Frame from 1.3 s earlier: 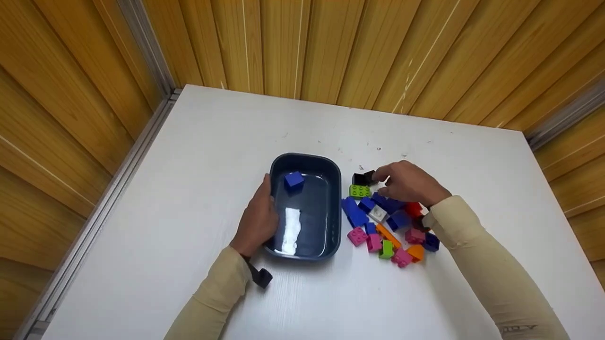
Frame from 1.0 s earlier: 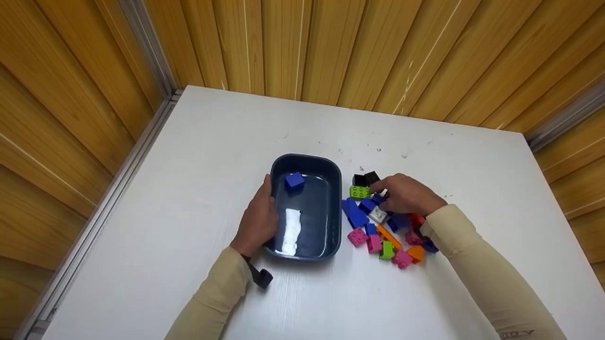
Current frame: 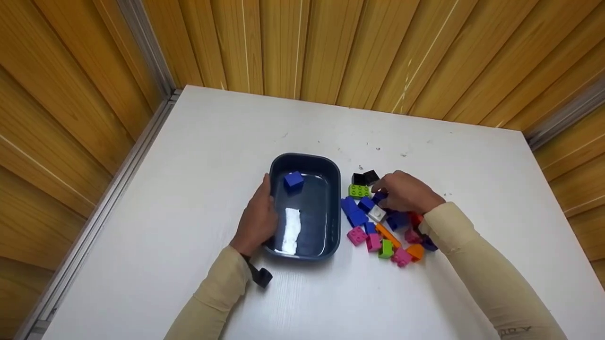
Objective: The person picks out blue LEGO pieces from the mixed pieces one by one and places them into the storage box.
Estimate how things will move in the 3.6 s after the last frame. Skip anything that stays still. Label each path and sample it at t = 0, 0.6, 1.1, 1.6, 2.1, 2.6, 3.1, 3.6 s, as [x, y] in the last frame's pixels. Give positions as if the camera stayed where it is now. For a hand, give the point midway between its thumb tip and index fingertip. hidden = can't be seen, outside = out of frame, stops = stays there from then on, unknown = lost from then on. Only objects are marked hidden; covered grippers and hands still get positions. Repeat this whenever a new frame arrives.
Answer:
small blue LEGO brick: [379, 196] [380, 194] [382, 192] [385, 190] [386, 187] [387, 183] stops
right hand: [380, 203] [381, 200] [383, 197] [386, 195] [386, 193] [387, 189] stops

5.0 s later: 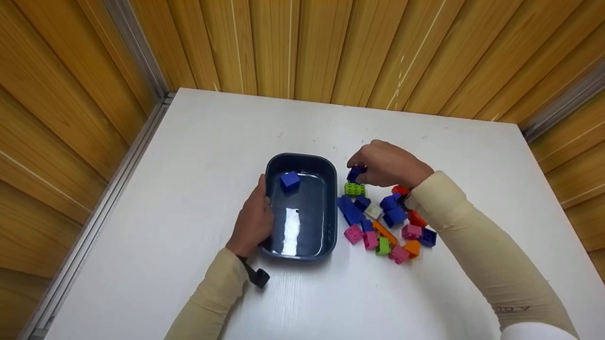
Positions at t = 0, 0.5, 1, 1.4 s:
small blue LEGO brick: [355, 174] [349, 174] [343, 174] [339, 174]
right hand: [357, 180] [350, 180] [343, 181] [339, 181]

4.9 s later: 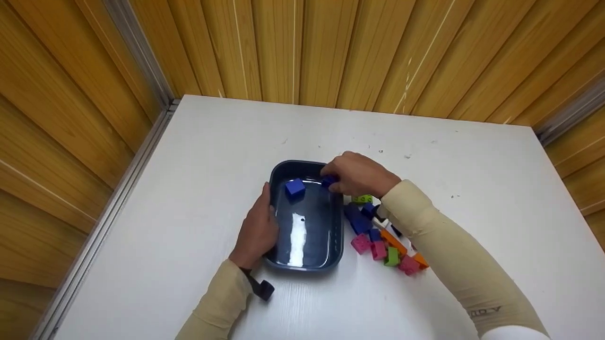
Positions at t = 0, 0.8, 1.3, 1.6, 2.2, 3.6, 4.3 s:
small blue LEGO brick: [328, 181] [322, 177] [318, 178] [316, 178] [313, 181] [309, 187] [313, 189]
right hand: [330, 190] [325, 186] [322, 185] [321, 185] [318, 187] [322, 193] [341, 174]

